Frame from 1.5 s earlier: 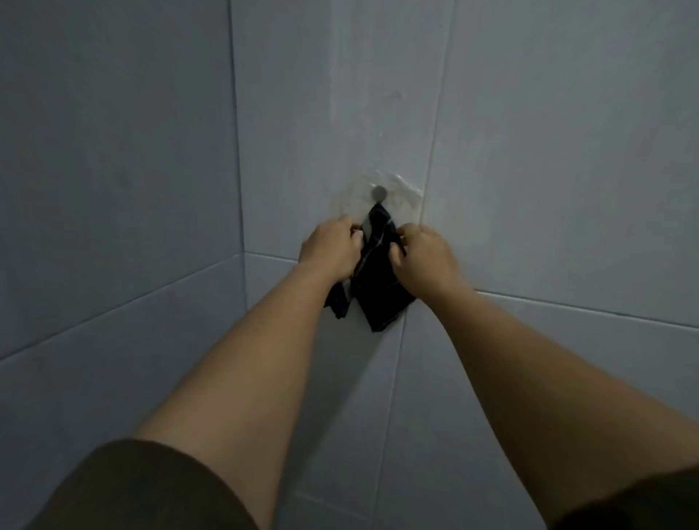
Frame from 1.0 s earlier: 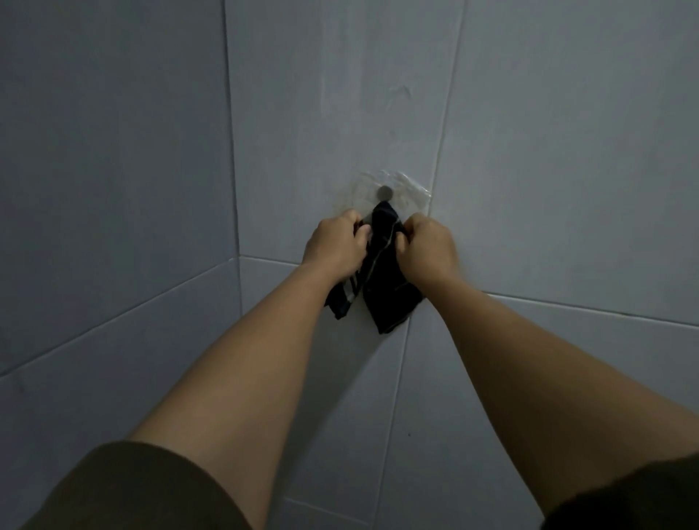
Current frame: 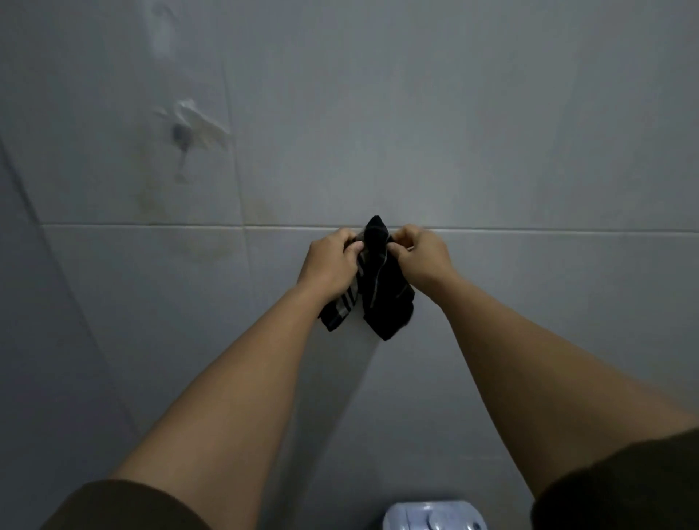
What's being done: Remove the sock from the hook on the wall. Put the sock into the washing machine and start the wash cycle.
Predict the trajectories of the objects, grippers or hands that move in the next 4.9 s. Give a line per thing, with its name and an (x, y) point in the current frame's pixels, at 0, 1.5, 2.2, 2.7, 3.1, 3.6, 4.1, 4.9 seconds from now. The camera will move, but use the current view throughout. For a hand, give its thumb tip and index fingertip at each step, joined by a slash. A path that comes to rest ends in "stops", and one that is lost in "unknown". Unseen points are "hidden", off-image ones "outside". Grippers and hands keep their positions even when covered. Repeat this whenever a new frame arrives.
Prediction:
black striped sock-like cloth: (377, 282) outside outside outside outside outside (487, 517) (481, 525)
left hand: (358, 240)/(359, 245) (449, 514)/(447, 506) outside outside outside/(482, 527) (460, 528)/(449, 501) outside/(434, 507) outside/(430, 505)
right hand: (388, 243)/(387, 245) (463, 516)/(464, 521) outside outside outside outside/(480, 504) (480, 515)/(469, 495) (468, 522)/(446, 511)

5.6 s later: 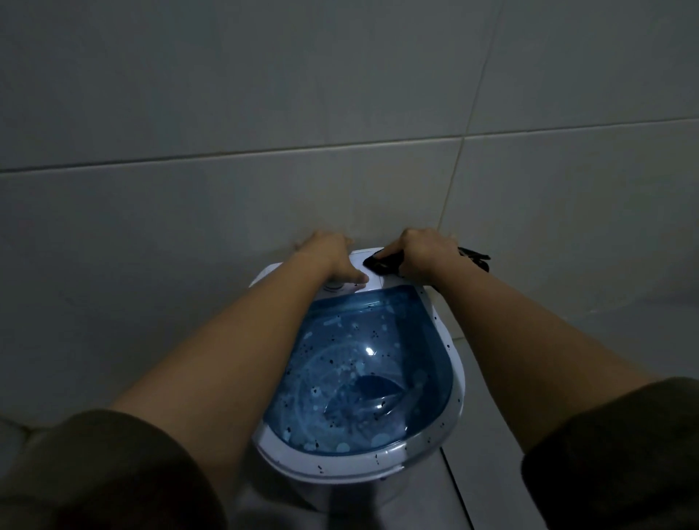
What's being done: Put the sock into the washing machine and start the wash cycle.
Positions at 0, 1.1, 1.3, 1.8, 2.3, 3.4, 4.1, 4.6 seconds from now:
black striped sock-like cloth: (417, 263) (448, 279) (450, 285) (463, 307) (482, 340) (510, 378) (522, 419) (521, 449)
left hand: (370, 278)/(348, 246) (376, 286)/(363, 246) (381, 286)/(363, 248) (383, 286)/(363, 255) (384, 287)/(359, 259) (401, 313)/(370, 263) (400, 316)/(361, 267) (400, 317)/(363, 275)
right hand: (395, 262)/(372, 252) (435, 266)/(400, 257) (439, 274)/(405, 263) (445, 291)/(412, 279) (452, 319)/(426, 304) (453, 347)/(444, 340) (466, 380)/(460, 375) (463, 407)/(454, 399)

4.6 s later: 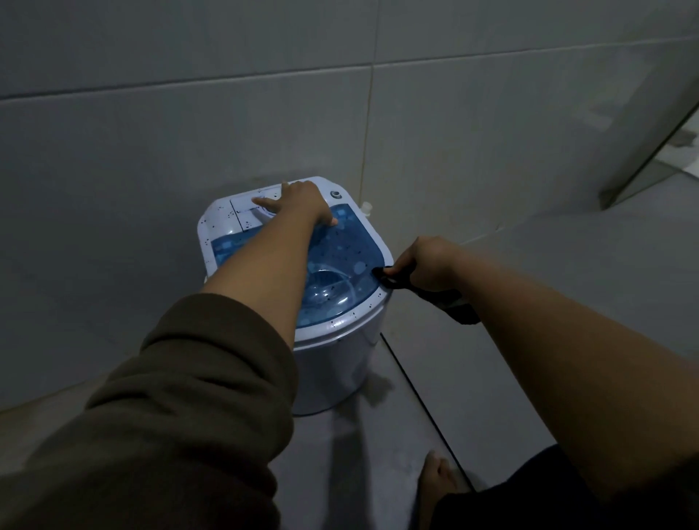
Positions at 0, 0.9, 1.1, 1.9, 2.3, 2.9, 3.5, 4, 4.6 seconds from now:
black striped sock-like cloth: (433, 295) (426, 300) (404, 241) (270, 173) (267, 184) (266, 180) (252, 188) (254, 204) (258, 199)
left hand: (337, 226)/(303, 199) (333, 223)/(308, 202) (300, 191)/(279, 181) (202, 259)/(195, 222) (213, 282)/(197, 247) (214, 279)/(195, 252) (215, 280)/(201, 255) (214, 279)/(202, 254) (187, 218)/(191, 227)
right hand: (390, 275)/(385, 276) (379, 289)/(377, 279) (354, 239)/(357, 232) (232, 192)/(225, 184) (221, 202)/(226, 193) (225, 200)/(216, 192) (206, 210)/(204, 198) (213, 234)/(191, 235) (218, 229)/(192, 224)

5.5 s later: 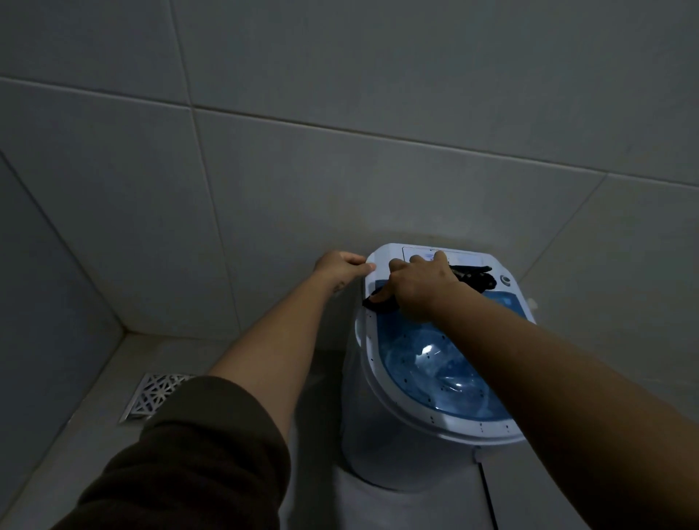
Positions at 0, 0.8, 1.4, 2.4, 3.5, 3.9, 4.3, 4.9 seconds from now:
black striped sock-like cloth: (446, 283) (453, 306) (454, 328) (482, 366) (540, 428) (561, 440) (590, 459) (615, 467)
left hand: (376, 268)/(364, 262) (376, 290)/(365, 258) (377, 311)/(365, 274) (377, 329)/(369, 287) (395, 377)/(376, 316) (411, 403)/(376, 318) (418, 404)/(379, 328) (425, 409)/(384, 337)
right hand: (396, 300)/(368, 287) (387, 328)/(378, 301) (391, 357)/(376, 324) (415, 399)/(401, 360) (457, 438)/(441, 398) (476, 444)/(462, 408) (514, 454)/(491, 415) (540, 453)/(509, 417)

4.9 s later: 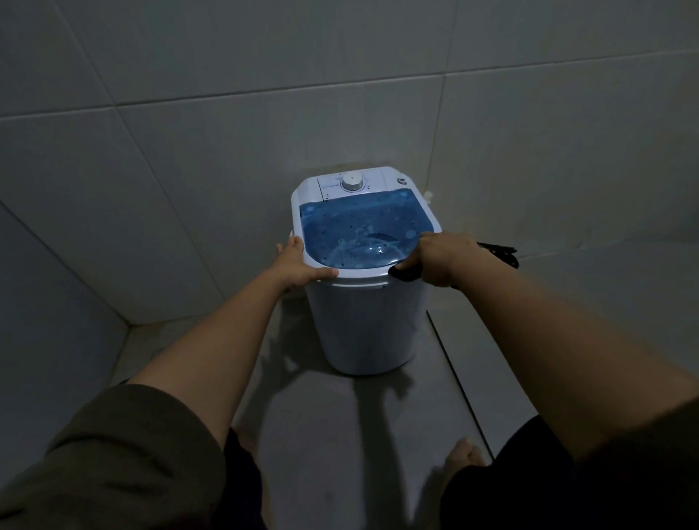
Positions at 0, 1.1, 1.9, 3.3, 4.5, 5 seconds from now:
black striped sock-like cloth: (461, 261) (414, 165) (374, 151) (358, 151) (376, 147) (393, 156)
left hand: (340, 271)/(309, 240) (312, 192)/(301, 180) (308, 196)/(303, 179) (310, 196)/(304, 178) (310, 187)/(305, 174) (332, 191)/(327, 174)
right hand: (411, 268)/(397, 259) (384, 159)/(367, 161) (345, 161)/(343, 161) (339, 172)/(331, 167) (345, 163)/(342, 162) (360, 168)/(362, 160)

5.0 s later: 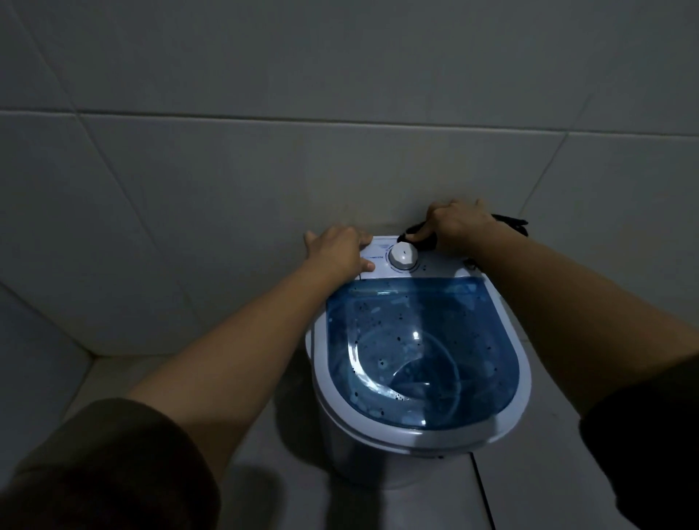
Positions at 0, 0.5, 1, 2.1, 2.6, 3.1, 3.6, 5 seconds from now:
black striped sock-like cloth: (467, 232) (481, 262) (484, 271) (451, 267) (456, 266) (484, 253) (461, 231) (423, 259)
left hand: (373, 263)/(368, 234) (372, 262)/(368, 233) (372, 261)/(365, 231) (373, 261)/(365, 231) (371, 261)/(365, 230) (373, 262)/(367, 231) (360, 258)/(357, 233) (324, 280)/(332, 252)
right hand: (418, 240)/(419, 223) (431, 260)/(437, 246) (442, 272)/(424, 263) (427, 246)/(393, 238) (408, 266)/(399, 255) (459, 239)/(423, 237) (439, 227)/(394, 217) (392, 278)/(371, 281)

